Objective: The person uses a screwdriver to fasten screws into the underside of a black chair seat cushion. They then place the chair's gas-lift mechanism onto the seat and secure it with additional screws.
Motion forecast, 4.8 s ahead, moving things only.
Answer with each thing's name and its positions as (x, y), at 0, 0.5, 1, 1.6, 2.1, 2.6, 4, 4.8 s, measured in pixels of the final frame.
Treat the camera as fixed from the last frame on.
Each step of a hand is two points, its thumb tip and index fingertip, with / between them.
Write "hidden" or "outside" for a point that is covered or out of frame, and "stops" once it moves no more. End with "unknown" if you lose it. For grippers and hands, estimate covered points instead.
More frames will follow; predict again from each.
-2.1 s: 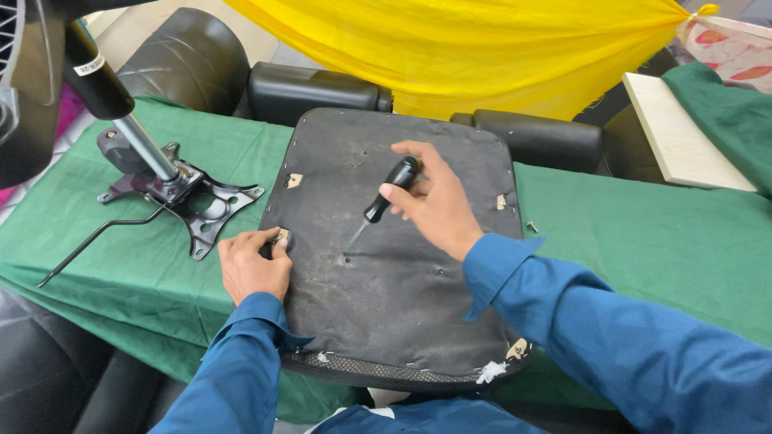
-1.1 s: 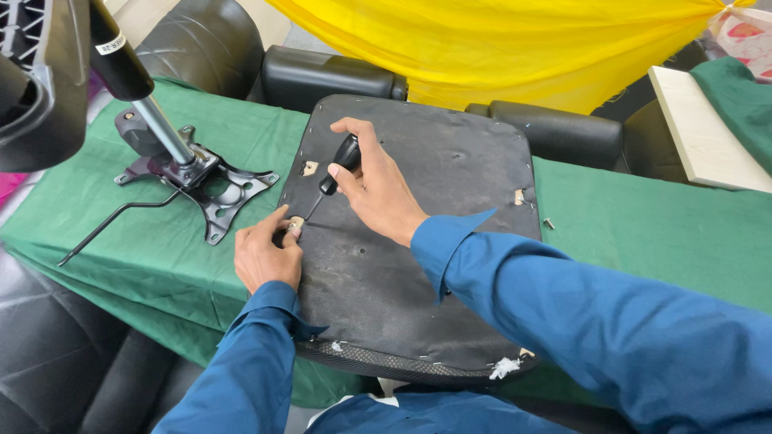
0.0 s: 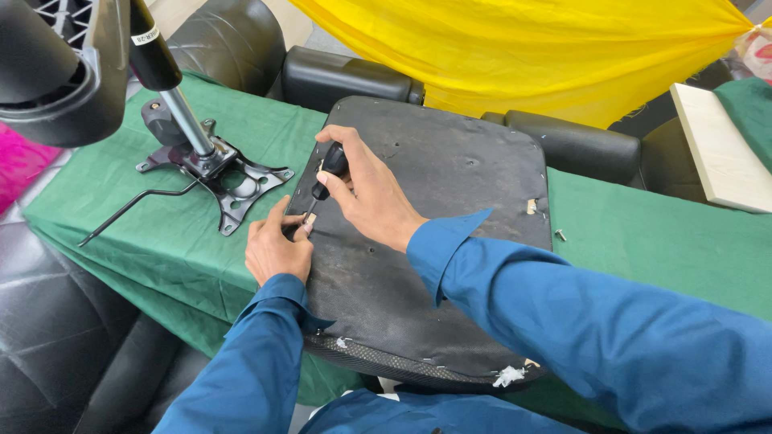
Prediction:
black-handled screwdriver: (323, 184) (319, 187) (312, 183) (310, 188) (308, 185) (312, 181) (302, 189) (315, 184)
right hand: (323, 177)/(324, 135) (320, 181)/(321, 136) (317, 174)/(303, 127) (313, 174)/(291, 120) (301, 165)/(286, 117) (310, 155)/(303, 114) (305, 175)/(291, 123) (307, 166)/(295, 119)

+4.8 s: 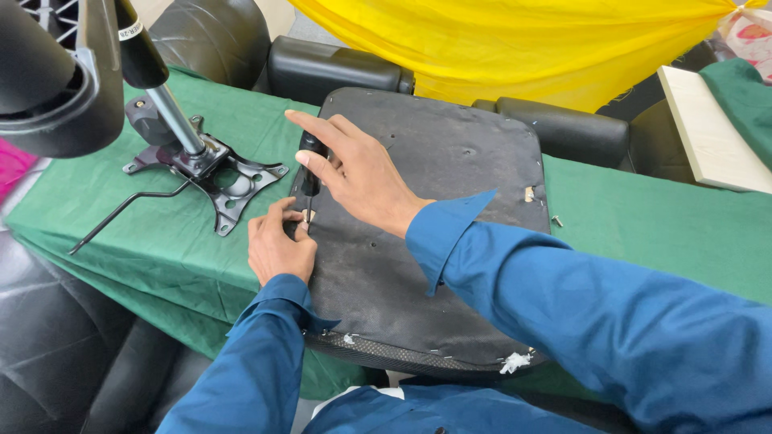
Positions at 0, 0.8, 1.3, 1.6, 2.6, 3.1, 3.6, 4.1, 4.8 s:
left hand: (301, 230)/(293, 201) (303, 230)/(296, 202) (303, 230)/(299, 205) (303, 228)/(299, 206) (314, 223)/(304, 217) stops

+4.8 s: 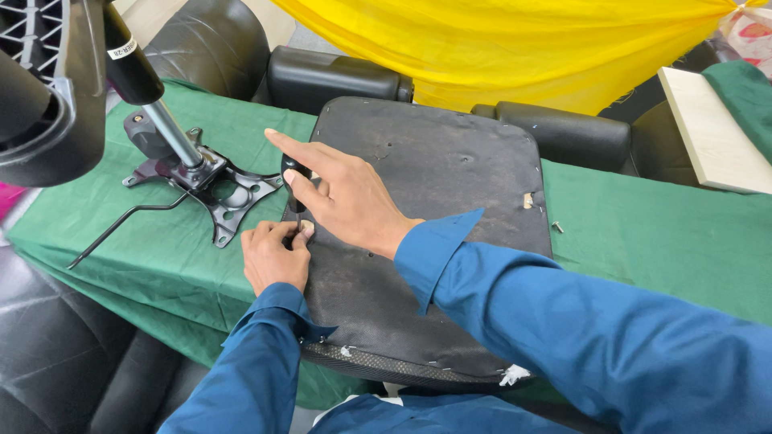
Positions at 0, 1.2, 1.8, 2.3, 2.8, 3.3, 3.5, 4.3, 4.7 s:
black-handled screwdriver: (297, 198) (498, 140) (606, 236) (591, 241) (591, 241) (591, 241) (591, 241) (591, 241) (585, 234)
small silver screw: (558, 227) (558, 227) (558, 227) (558, 227) (563, 204) (388, 200) (373, 198) (300, 172) (302, 173)
left hand: (308, 232)/(299, 229) (310, 235)/(296, 225) (299, 235)/(297, 226) (302, 235)/(299, 224) (305, 228)/(301, 218) (387, 206)/(388, 194) (379, 204)/(380, 187) (310, 177)/(301, 167) (310, 177)/(312, 170)
right hand: (291, 179)/(269, 135) (535, 154)/(520, 165) (598, 259)/(619, 256) (563, 232)/(567, 209) (559, 210)/(560, 198) (399, 196)/(397, 173) (380, 194)/(378, 173) (442, 189)/(445, 180) (578, 241)/(598, 226)

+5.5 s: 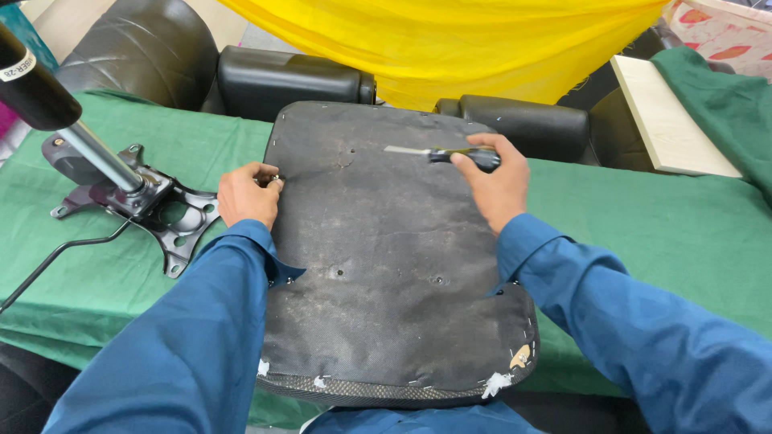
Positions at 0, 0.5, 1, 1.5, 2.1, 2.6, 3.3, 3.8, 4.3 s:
black-handled screwdriver: (443, 156) (319, 162) (323, 152) (325, 151) (308, 133) (258, 115) (232, 116) (240, 115) (250, 118)
left hand: (277, 184)/(274, 171) (277, 181)/(274, 170) (279, 180)/(274, 173) (280, 178)/(274, 174) (280, 179)/(266, 162) (279, 180)/(252, 151) (283, 180)/(272, 172) (283, 183)/(267, 159) (279, 182)/(263, 156)
right hand: (457, 160)/(471, 144) (330, 153)/(331, 102) (326, 143)/(328, 84) (327, 149)/(336, 90) (324, 121)/(328, 73) (279, 108)/(280, 59) (256, 98)/(239, 55) (254, 97)/(239, 57) (256, 102)/(239, 73)

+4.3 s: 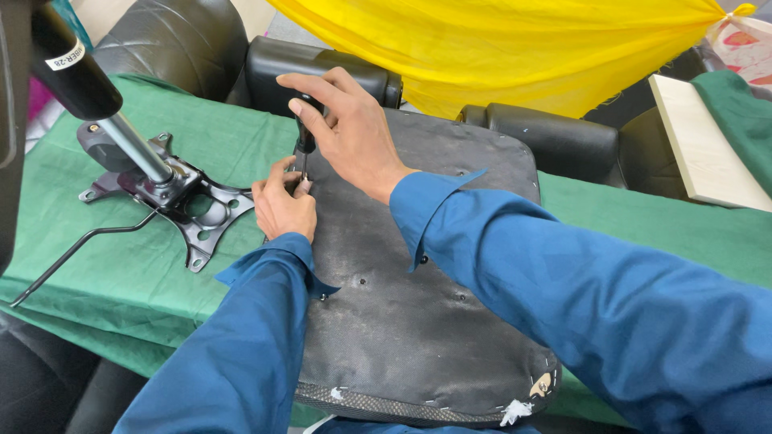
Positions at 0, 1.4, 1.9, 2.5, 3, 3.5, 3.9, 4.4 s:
left hand: (306, 187)/(293, 160) (319, 200)/(276, 154) (319, 201)/(278, 157) (328, 207)/(276, 154) (327, 207)/(278, 156) stops
right hand: (297, 111)/(283, 80) (309, 104)/(292, 59) (309, 108)/(293, 61) (305, 106)/(293, 61) (306, 102)/(295, 71) (302, 103)/(295, 82) (308, 100)/(301, 71) (309, 100)/(302, 76)

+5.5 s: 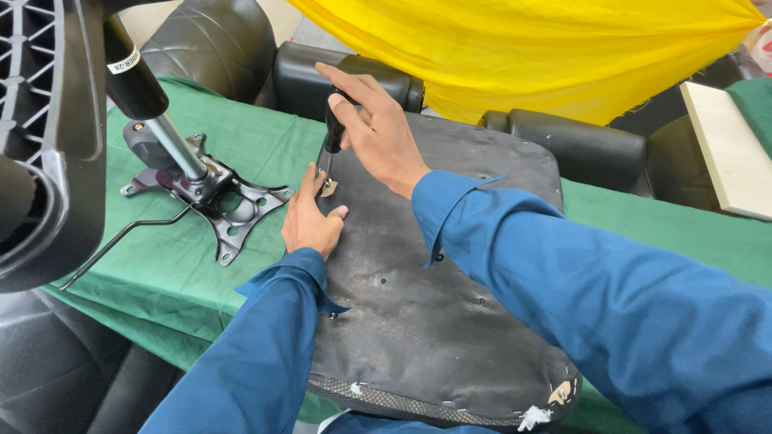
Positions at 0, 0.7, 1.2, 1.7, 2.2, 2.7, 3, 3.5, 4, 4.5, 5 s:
right hand: (327, 102)/(317, 67) (327, 109)/(320, 80) (325, 102)/(318, 68) (333, 97)/(324, 60) (336, 102)/(327, 53) (338, 111)/(328, 78) (341, 107)/(323, 70) (330, 109)/(320, 79) (325, 112)/(322, 90) (330, 109)/(322, 87) (330, 110)/(322, 82)

